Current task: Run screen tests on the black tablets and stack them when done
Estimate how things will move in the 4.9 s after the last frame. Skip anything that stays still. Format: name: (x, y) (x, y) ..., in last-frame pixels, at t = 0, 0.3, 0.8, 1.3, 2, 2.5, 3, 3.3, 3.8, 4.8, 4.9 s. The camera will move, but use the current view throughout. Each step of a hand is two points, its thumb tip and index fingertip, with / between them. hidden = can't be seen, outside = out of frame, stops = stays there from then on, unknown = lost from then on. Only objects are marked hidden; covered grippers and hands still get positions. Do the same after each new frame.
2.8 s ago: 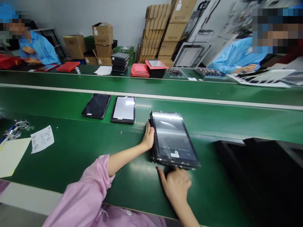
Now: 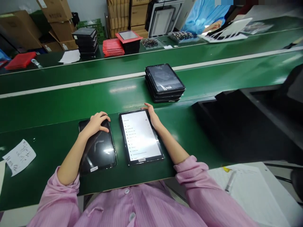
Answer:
left hand: (110, 131)/(109, 122) (114, 135)/(113, 124) (92, 135)/(94, 119) (90, 118)/(92, 118) (84, 133)/(85, 119) (84, 135)/(83, 118) (87, 142)/(81, 120) (89, 144)/(79, 119) (87, 153)/(80, 122) (90, 146)/(80, 121) (88, 145)/(79, 121)
right hand: (149, 107)/(143, 104) (152, 109)/(144, 106) (152, 109)/(144, 107) (154, 108)/(145, 106) (157, 108)/(149, 106) (132, 152)/(124, 142) (162, 130)/(152, 135) (143, 140)/(137, 140) (138, 143)/(133, 144) (139, 137)/(134, 137) (141, 135)/(135, 136)

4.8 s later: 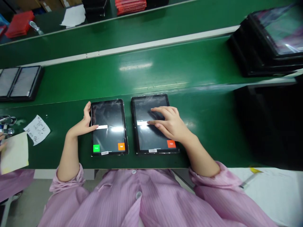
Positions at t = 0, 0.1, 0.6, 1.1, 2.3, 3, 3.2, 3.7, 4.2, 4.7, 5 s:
left hand: (99, 128)/(89, 102) (98, 126)/(87, 101) (118, 109)/(121, 98) (126, 119)/(128, 102) (125, 89)/(122, 100) (130, 98)/(132, 98) (127, 100)/(131, 97) (119, 105)/(120, 96) (116, 117)/(120, 101) (117, 103)/(118, 103) (115, 121)/(118, 98)
right hand: (156, 125)/(147, 123) (158, 123)/(149, 122) (171, 95)/(156, 94) (171, 97)/(157, 97) (174, 95)/(160, 94) (180, 91)/(166, 94) (190, 89)/(168, 90) (169, 101)/(157, 99) (165, 108)/(162, 88) (163, 105)/(163, 88) (164, 105)/(165, 91)

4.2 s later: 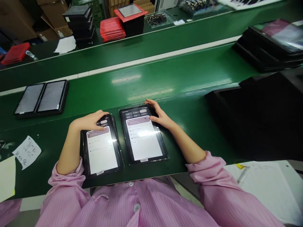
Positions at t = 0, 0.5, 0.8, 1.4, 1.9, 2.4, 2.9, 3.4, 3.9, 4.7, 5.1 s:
left hand: (107, 129)/(110, 114) (106, 117)/(109, 116) (106, 134)/(108, 111) (107, 141)/(111, 113) (107, 136)/(114, 128) (105, 135)/(113, 125) (105, 135)/(113, 125) (107, 136)/(113, 115) (106, 135)/(105, 120) stops
right hand: (149, 117)/(145, 99) (147, 114)/(146, 99) (148, 114)/(148, 101) (153, 127)/(153, 114) (152, 127)/(153, 120) (152, 127)/(152, 118) stops

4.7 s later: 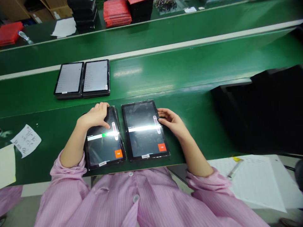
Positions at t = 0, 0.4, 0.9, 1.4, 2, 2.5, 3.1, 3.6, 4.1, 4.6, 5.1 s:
black tablet: (145, 130) (145, 130) (145, 130) (145, 130) (145, 130) (145, 130) (145, 130) (146, 132) (147, 136) (98, 159) (88, 136)
left hand: (109, 127)/(109, 108) (110, 127)/(109, 109) (110, 126)/(110, 108) (95, 134)/(88, 114) (92, 159)/(78, 139) (110, 132)/(111, 120) (118, 116)/(116, 114) (123, 125)/(125, 113) (135, 131)/(125, 118) (63, 169)/(68, 140) (104, 154)/(110, 150)
right hand: (157, 119)/(157, 111) (157, 119)/(157, 111) (157, 119)/(157, 110) (157, 119)/(157, 110) (155, 136)/(151, 126) (157, 115)/(156, 102) (156, 112)/(155, 105) (156, 112)/(155, 107) (176, 129)/(168, 116) (133, 140)/(130, 120) (113, 135)/(110, 120)

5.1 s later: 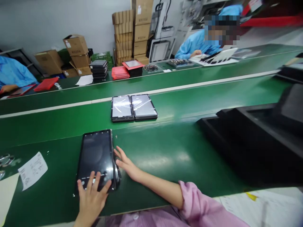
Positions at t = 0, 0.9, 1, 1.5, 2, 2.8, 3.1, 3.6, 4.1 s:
black tablet: (97, 160) (93, 116) stops
black tablet: (122, 107) (129, 106) (129, 106) (130, 114) (115, 149) (113, 160) stops
black tablet: (144, 106) (151, 104) (151, 104) (155, 107) (161, 111) (150, 156) stops
left hand: (104, 188)/(112, 181) (122, 116)/(125, 114) (120, 116)/(124, 115) (118, 126)/(123, 128) (99, 172)/(97, 182) (83, 198)/(85, 190) (103, 189)/(99, 174) (98, 187)/(93, 176) (106, 188)/(99, 169)
right hand: (116, 162)/(114, 148) (161, 113)/(158, 113) (163, 113)/(159, 114) (161, 114)/(161, 120) (164, 119)/(169, 126) (174, 188)/(177, 200) (140, 179)/(137, 167) (153, 174)/(149, 169) (147, 180)/(144, 168)

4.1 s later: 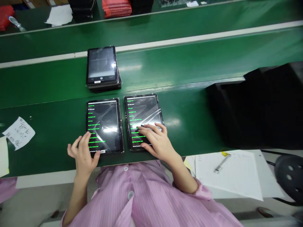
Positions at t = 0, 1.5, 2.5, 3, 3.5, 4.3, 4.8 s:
left hand: (99, 150)/(91, 135) (125, 121)/(127, 102) (112, 106)/(106, 102) (123, 95)/(120, 104) (123, 90)/(116, 100) (125, 103)/(121, 100) (123, 103)/(120, 100)
right hand: (140, 144)/(138, 133) (148, 101)/(144, 94) (155, 97)/(149, 101) (162, 93)/(154, 103) (163, 90)/(155, 90) (174, 82)/(157, 89) (170, 88)/(153, 87)

